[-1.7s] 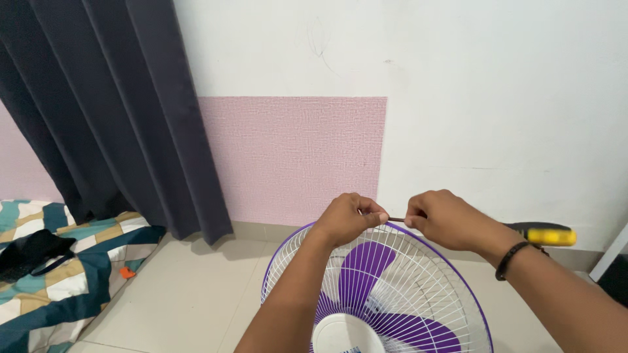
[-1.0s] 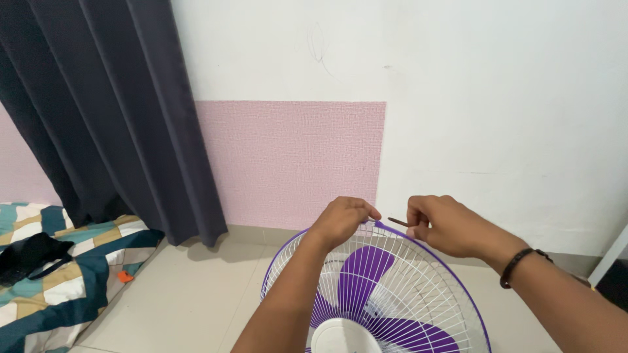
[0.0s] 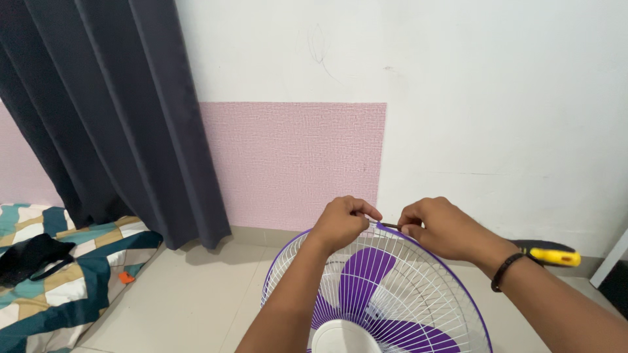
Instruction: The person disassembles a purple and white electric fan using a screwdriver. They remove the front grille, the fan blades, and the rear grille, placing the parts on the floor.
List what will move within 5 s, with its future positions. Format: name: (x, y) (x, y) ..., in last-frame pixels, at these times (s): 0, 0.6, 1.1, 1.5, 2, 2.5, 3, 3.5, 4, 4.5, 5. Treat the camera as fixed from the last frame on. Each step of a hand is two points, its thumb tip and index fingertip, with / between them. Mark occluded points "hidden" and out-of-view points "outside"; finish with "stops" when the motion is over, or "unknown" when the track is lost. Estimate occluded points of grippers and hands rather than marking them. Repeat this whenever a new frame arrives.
screwdriver with yellow and black handle: (525, 250) (397, 229) (407, 230) (547, 251) (539, 247) (541, 248) (531, 243) (528, 246) (531, 252) (535, 258) (554, 267)
left hand: (361, 227)/(375, 220) (385, 228)/(379, 226) (385, 228)/(378, 226) (384, 228)/(377, 226) (372, 234)/(379, 226) (374, 234)/(380, 227) (375, 232)/(380, 225) (377, 233)/(381, 226) (377, 233)/(379, 226) (393, 226)/(384, 222) (378, 235)/(380, 224)
right hand: (404, 230)/(402, 235) (405, 234)/(422, 246) (419, 241)/(433, 241) (416, 237)/(427, 238) (406, 234)/(419, 238) (409, 226)/(418, 239) (406, 224)/(413, 239) (404, 225)/(412, 240) (406, 225)/(408, 236) (401, 236)/(411, 233) (404, 243)/(413, 244)

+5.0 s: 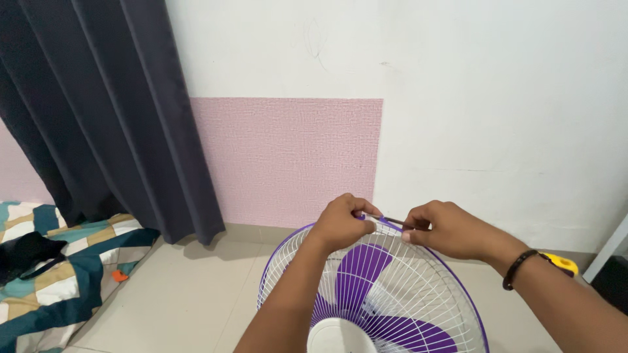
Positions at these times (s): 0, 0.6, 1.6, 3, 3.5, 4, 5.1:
screwdriver with yellow and black handle: (549, 261) (544, 268) (540, 279) (533, 275) (554, 280) (573, 286) (424, 238)
white wire front grille: (358, 322) (356, 320) (350, 327) (342, 336) (342, 339) (336, 341) (333, 343)
purple plastic rim ring: (432, 255) (446, 268) (453, 279) (450, 289) (450, 289) (449, 302) (456, 312)
round white logo cap: (341, 341) (340, 340) (337, 346) (338, 350) (339, 351) outside outside
left hand: (375, 229)/(376, 218) (369, 224)/(377, 213) (345, 223)/(356, 213) (348, 217)/(347, 213) (347, 217)/(346, 213) (338, 220)/(341, 212) (355, 237)/(341, 249)
right hand: (401, 237)/(409, 239) (407, 244)/(413, 241) (402, 240)/(407, 239) (409, 259)/(432, 249) (401, 258)/(439, 265) (420, 283)/(436, 273) (424, 251)/(425, 247)

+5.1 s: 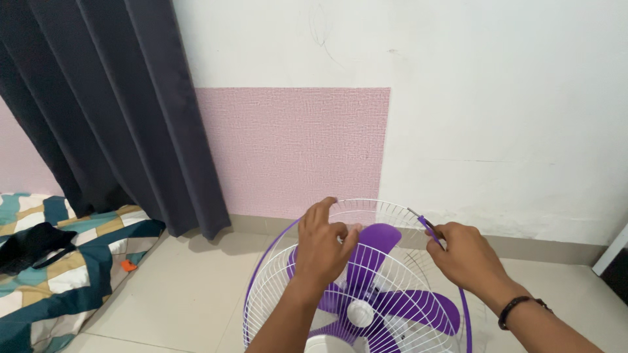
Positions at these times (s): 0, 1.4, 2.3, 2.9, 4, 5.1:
screwdriver with yellow and black handle: (432, 229) (533, 246) (588, 303) (582, 299) (486, 233) (450, 272)
white wire front grille: (339, 333) (381, 318) (391, 302) (392, 288) (407, 195) (369, 215)
purple plastic rim ring: (464, 304) (556, 337) outside (534, 302) (272, 330) (272, 330)
round white logo cap: (329, 346) (364, 341) (385, 320) (391, 297) (360, 207) (361, 215)
fan body with purple blades: (362, 311) (474, 286) stops
left hand: (361, 228)/(347, 241) (322, 194)/(309, 220) (310, 196)/(304, 219) (297, 187)/(302, 209) (277, 161)/(282, 187) (271, 232)/(287, 210)
right hand: (431, 242)/(432, 239) (535, 262)/(541, 275) (549, 308)/(582, 330) (499, 219)/(516, 236) (481, 150)/(494, 178) (357, 301)/(369, 279)

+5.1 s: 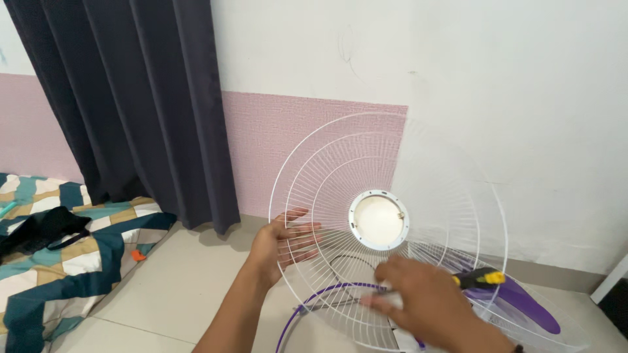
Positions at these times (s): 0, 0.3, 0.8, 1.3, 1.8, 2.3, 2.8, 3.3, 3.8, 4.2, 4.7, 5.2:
screwdriver with yellow and black handle: (459, 281) (503, 311) (436, 229) (431, 221) (435, 221) (433, 228) (443, 330) (435, 322) (418, 288) (422, 291) (440, 302) (432, 313)
white wire front grille: (383, 224) (402, 247) (401, 229) (408, 222) (416, 224) (418, 222) (425, 221) (439, 239) (390, 185) (392, 190) (350, 176) (334, 172)
round white logo cap: (379, 221) (392, 242) (395, 227) (403, 221) (411, 220) (414, 218) (421, 216) (350, 324) stops
left hand: (289, 231)/(304, 212) (298, 247)/(319, 220) (298, 250)/(313, 218) (308, 255)/(322, 220) (318, 259)/(334, 222) (322, 260)/(336, 223) (325, 260)/(338, 221) (328, 256)/(347, 224) (329, 229)/(326, 195) (385, 273)/(374, 221) (246, 216)/(266, 230) (225, 207)/(243, 225)
right hand: (368, 302)/(380, 283) (398, 260)/(408, 248) (400, 245)/(429, 233) (383, 236)/(430, 229) (384, 233)/(430, 237) (391, 232)/(429, 229) (398, 230)/(401, 232) (407, 241)/(406, 238) (395, 197)/(385, 199) (420, 191)/(408, 180) (482, 204)/(457, 199) (440, 215)/(431, 215)

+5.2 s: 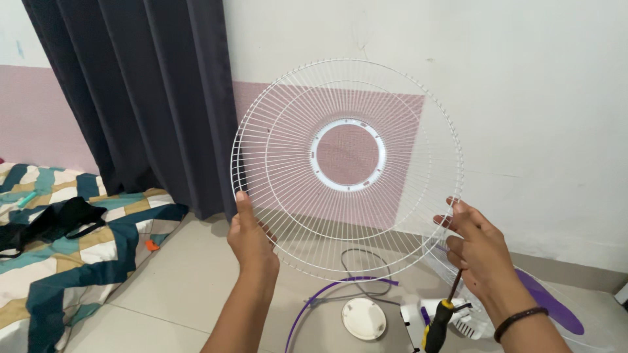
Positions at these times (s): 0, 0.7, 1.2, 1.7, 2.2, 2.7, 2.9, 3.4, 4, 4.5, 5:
screwdriver with yellow and black handle: (446, 305) (449, 341) (450, 349) (451, 352) outside outside outside (388, 334) (391, 338) (409, 344) outside
white wire front grille: (347, 162) (233, 274) (236, 292) (245, 286) stops
round white logo cap: (364, 319) (364, 319) (364, 319) (364, 319) (364, 319) (364, 322) (357, 331) (281, 239) (228, 299) (229, 302) (232, 305)
left hand: (239, 195)/(256, 213) (167, 313)/(181, 335) (180, 327)/(188, 349) (214, 323)/(199, 352) (300, 300)/(288, 285) outside outside (261, 237)/(261, 239) (205, 306)/(205, 312) (219, 298)/(200, 309) (282, 344)/(277, 343)
right hand: (457, 206)/(448, 206) (435, 244)/(436, 251) (430, 258)/(432, 261) (437, 265)/(435, 263) (445, 273)/(440, 270) (431, 287)/(426, 283) (422, 283)/(417, 280) (373, 252)/(374, 254) (372, 257)/(370, 259) (394, 260)/(394, 263) (422, 279)/(420, 281)

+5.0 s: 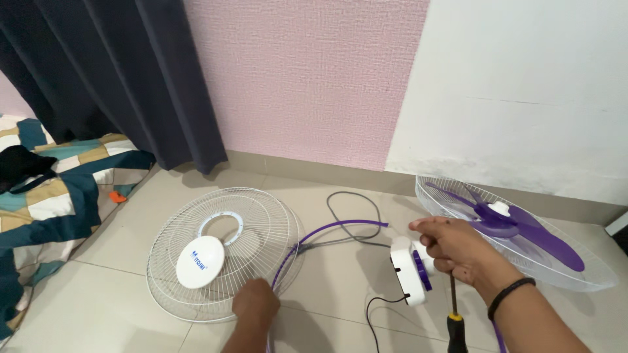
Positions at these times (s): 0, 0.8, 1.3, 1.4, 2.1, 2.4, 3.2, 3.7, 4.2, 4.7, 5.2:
screwdriver with yellow and black handle: (455, 318) (420, 321) (420, 326) (420, 329) (375, 269) (360, 303) (344, 308) (312, 281) (334, 312) (346, 325) (364, 313)
purple plastic rim ring: (272, 304) (292, 312) (222, 299) (201, 297) (79, 332) (79, 293) (73, 275) (158, 314) (197, 324) (212, 328) (238, 334)
left hand: (270, 298)/(265, 296) (287, 331)/(283, 328) (222, 283)/(225, 277) (201, 278)/(204, 270) (43, 282)/(43, 279) (52, 261)/(51, 258) (61, 248)/(61, 247) (117, 276)/(116, 273) (143, 308)/(143, 306) (170, 314)/(170, 324) (181, 296)/(170, 298)
right hand: (419, 228)/(417, 229) (385, 236)/(380, 237) (371, 246)/(368, 248) (366, 250)/(364, 253) (358, 179)/(356, 185) (332, 208)/(344, 223) (310, 219)/(320, 233) (300, 212)/(316, 197) (309, 245)/(318, 226) (321, 258)/(326, 242) (347, 240)/(351, 229)

